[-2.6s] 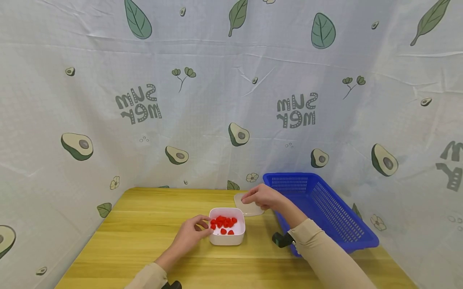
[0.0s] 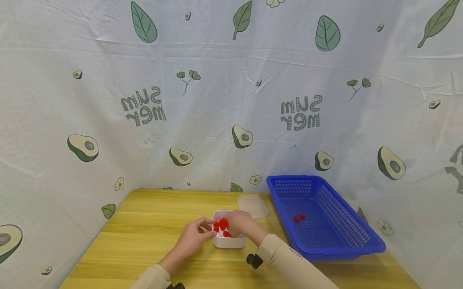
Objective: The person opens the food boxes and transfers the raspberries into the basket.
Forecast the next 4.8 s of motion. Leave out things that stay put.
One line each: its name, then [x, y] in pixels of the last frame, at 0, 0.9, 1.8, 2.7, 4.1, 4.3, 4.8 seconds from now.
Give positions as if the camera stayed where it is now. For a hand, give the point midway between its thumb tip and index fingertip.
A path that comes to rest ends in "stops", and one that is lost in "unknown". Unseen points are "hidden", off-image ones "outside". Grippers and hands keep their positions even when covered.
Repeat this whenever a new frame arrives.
red raspberry: hidden hidden hidden hidden [247, 197] [257, 193] [276, 190]
right hand: [237, 233] [231, 234] [229, 235] [230, 231] [257, 198] [266, 194] [287, 191]

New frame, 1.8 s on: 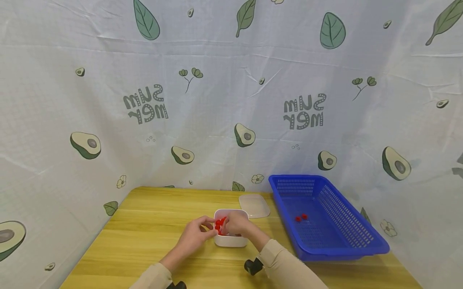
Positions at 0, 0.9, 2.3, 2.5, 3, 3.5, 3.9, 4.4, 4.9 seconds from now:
red raspberry: hidden hidden [249, 196] [259, 192] [279, 189] [292, 193] [297, 199] [298, 201] [296, 211]
right hand: [230, 234] [232, 230] [259, 198] [268, 193] [289, 191] [302, 196] [314, 201] stops

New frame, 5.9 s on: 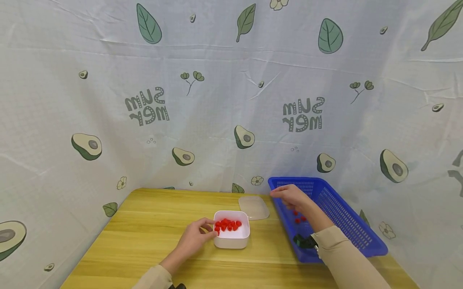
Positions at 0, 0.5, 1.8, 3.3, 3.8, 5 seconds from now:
right hand: [279, 197] [268, 201] [237, 220] [226, 234] stops

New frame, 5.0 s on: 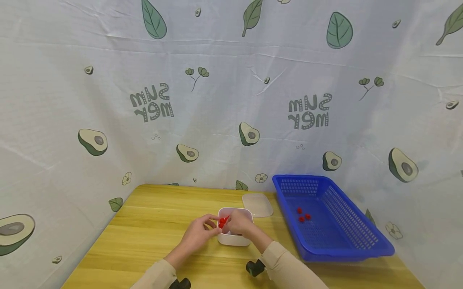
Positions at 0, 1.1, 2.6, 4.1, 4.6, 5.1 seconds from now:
red raspberry: hidden hidden [264, 194] [300, 199] [304, 205] [292, 210]
right hand: [231, 232] [234, 225] [274, 197] [318, 201] [323, 208] [319, 205]

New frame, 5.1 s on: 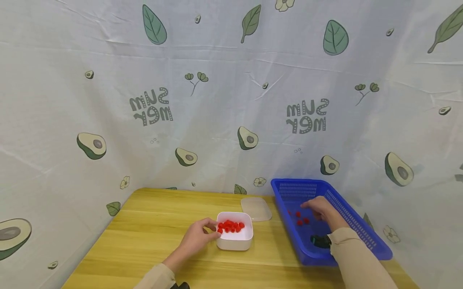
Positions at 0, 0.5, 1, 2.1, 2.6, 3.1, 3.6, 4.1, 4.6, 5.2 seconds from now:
right hand: [317, 208] [298, 204] [284, 201] [255, 216] [244, 222] [236, 232] [232, 240] stops

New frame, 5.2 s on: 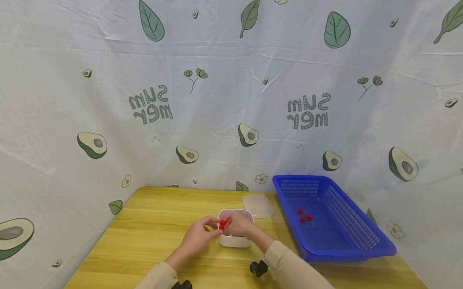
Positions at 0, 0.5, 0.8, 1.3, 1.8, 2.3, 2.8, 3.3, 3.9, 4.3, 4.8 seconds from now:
red raspberry: hidden hidden hidden [227, 221] [236, 211] [253, 199] [272, 193] [288, 193] [300, 201] [303, 204] [304, 209]
right hand: [232, 234] [233, 235] [233, 232] [236, 225] [246, 215] [263, 202] [282, 196] [299, 197] [314, 205] [320, 207] [323, 210]

